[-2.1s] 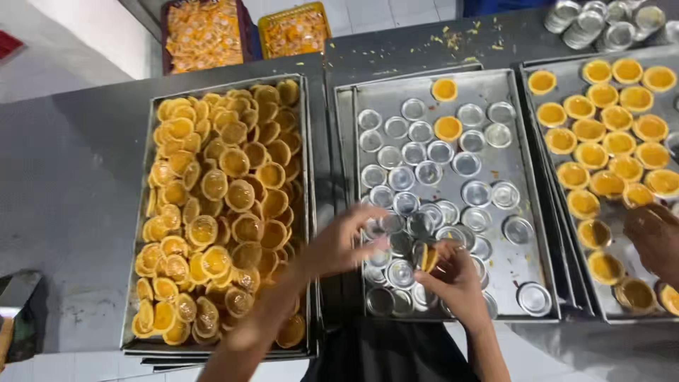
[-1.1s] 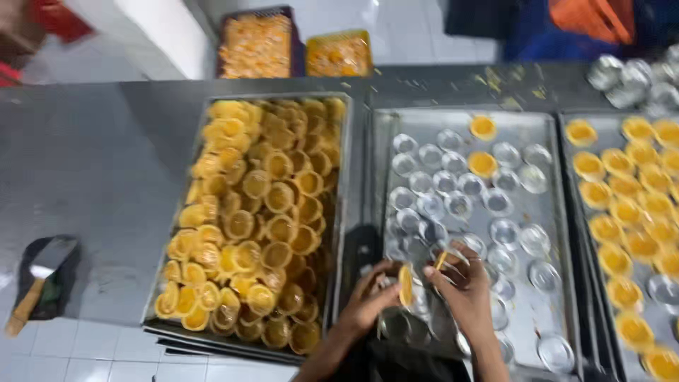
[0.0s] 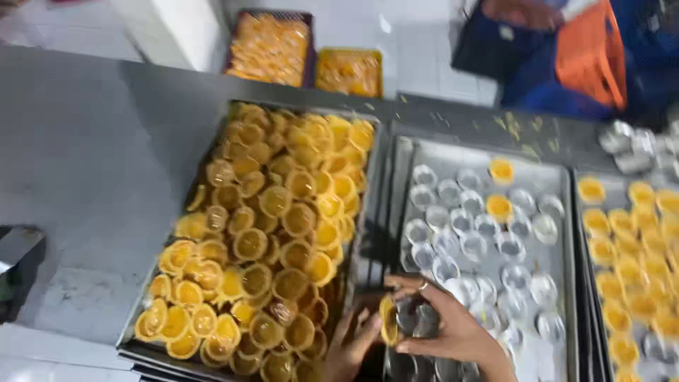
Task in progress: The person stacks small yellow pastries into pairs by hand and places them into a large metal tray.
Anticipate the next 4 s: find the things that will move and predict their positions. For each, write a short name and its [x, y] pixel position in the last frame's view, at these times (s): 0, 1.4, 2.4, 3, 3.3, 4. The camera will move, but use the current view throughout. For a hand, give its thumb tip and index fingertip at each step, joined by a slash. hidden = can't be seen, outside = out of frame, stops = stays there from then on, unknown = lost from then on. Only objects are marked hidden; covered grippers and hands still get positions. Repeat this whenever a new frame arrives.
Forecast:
crumbly yellow pastry: [388, 319] [436, 344] [468, 346] [466, 341] [476, 339] [479, 333]
left hand: [379, 322]/[385, 307] [436, 339]/[440, 329] [452, 346]/[455, 343] [454, 354]/[457, 341] [459, 345]/[463, 335] [474, 334]/[472, 331]
right hand: [396, 348]/[389, 283] [431, 367]/[446, 338] [450, 364]/[475, 337] [451, 361]/[471, 335] [461, 357]/[479, 336] [474, 355]/[491, 341]

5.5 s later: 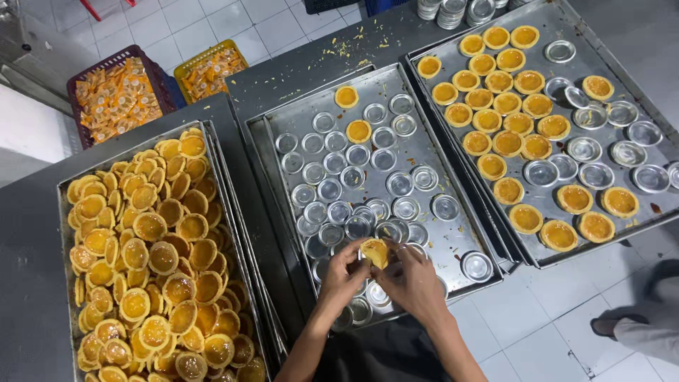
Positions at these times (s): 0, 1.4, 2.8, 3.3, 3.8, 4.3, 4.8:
crumbly yellow pastry: [375, 253] [409, 184] [423, 153] stops
small yellow pastry: [359, 132] [359, 132] [364, 253] [370, 267] [375, 266] [371, 265] [363, 258]
left hand: [369, 265]/[374, 244] [380, 247]/[381, 238] [358, 258]/[356, 251] [361, 270]/[360, 266] [368, 278]/[366, 277] [360, 273]/[358, 284] [356, 264]/[352, 263]
right hand: [377, 276]/[386, 245] [403, 207]/[420, 181] [359, 272]/[364, 244] [367, 292]/[373, 257] [370, 287]/[385, 259] [360, 283]/[382, 271] [362, 281]/[372, 248]

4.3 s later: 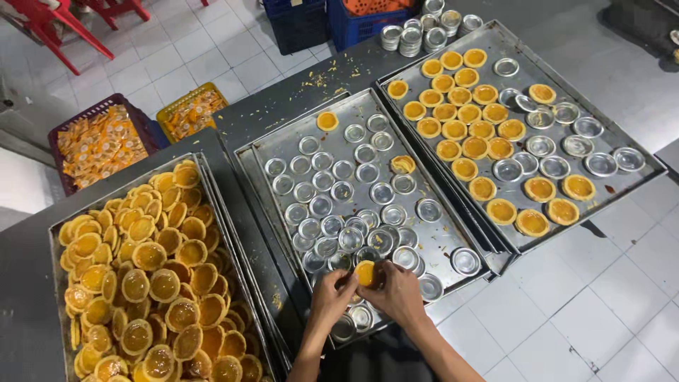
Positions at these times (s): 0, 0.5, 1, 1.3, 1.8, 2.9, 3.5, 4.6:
small yellow pastry: [367, 273] [359, 267] [359, 266] [353, 274] [358, 274] [357, 263] [357, 262] [377, 243]
left hand: [358, 280]/[358, 291] [353, 272]/[349, 272] [354, 276]/[351, 282] [346, 281]/[342, 283] [351, 277]/[347, 275] [349, 275]/[347, 267] [348, 278]/[351, 278] [374, 256]/[370, 246]
right hand: [359, 291]/[379, 277] [361, 289]/[366, 256] [357, 284]/[372, 258] [356, 296]/[365, 270] [355, 294]/[362, 262] [354, 285]/[363, 257] [351, 283]/[363, 261] [381, 264]/[390, 249]

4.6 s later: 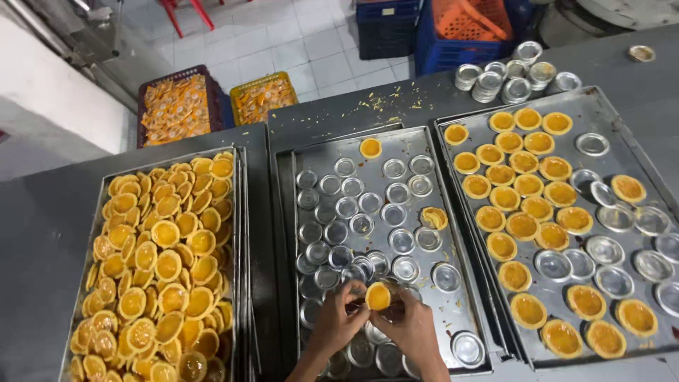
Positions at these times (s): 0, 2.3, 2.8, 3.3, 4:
small yellow pastry: [378, 296] hidden hidden [360, 290] [202, 171]
small yellow pastry: [370, 147] [373, 155] [352, 178] [220, 201] hidden
left hand: [367, 311]/[368, 299] [382, 168]/[362, 148] [367, 176]/[363, 195] [237, 215]/[226, 184] [130, 308]/[123, 266]

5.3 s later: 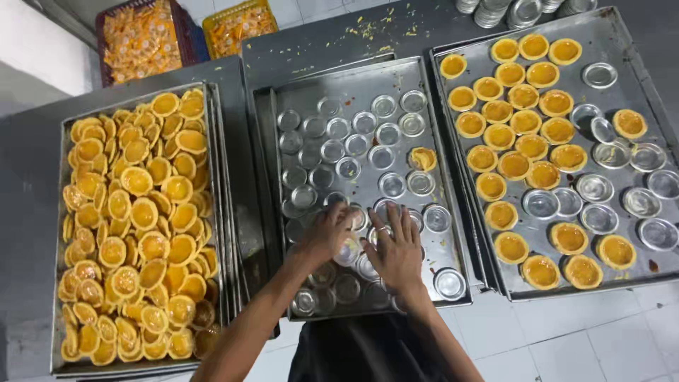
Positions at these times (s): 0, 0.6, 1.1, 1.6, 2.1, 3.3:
round metal tart tin: hidden [341, 251] [299, 237] [314, 252] [302, 251] [310, 279]
round metal tart tin: [380, 238] [386, 244] [384, 254] [409, 280] [399, 288] [403, 302]
left hand: [353, 235]/[359, 214] [340, 225]/[337, 213] [282, 217]/[307, 223] [322, 253]/[316, 250] [311, 250]/[310, 242] [318, 278]/[316, 276]
right hand: [363, 247]/[372, 217] [385, 246]/[396, 241] [388, 249]/[395, 253] [385, 297]/[410, 280] [395, 284]/[401, 275] [391, 299]/[394, 295]

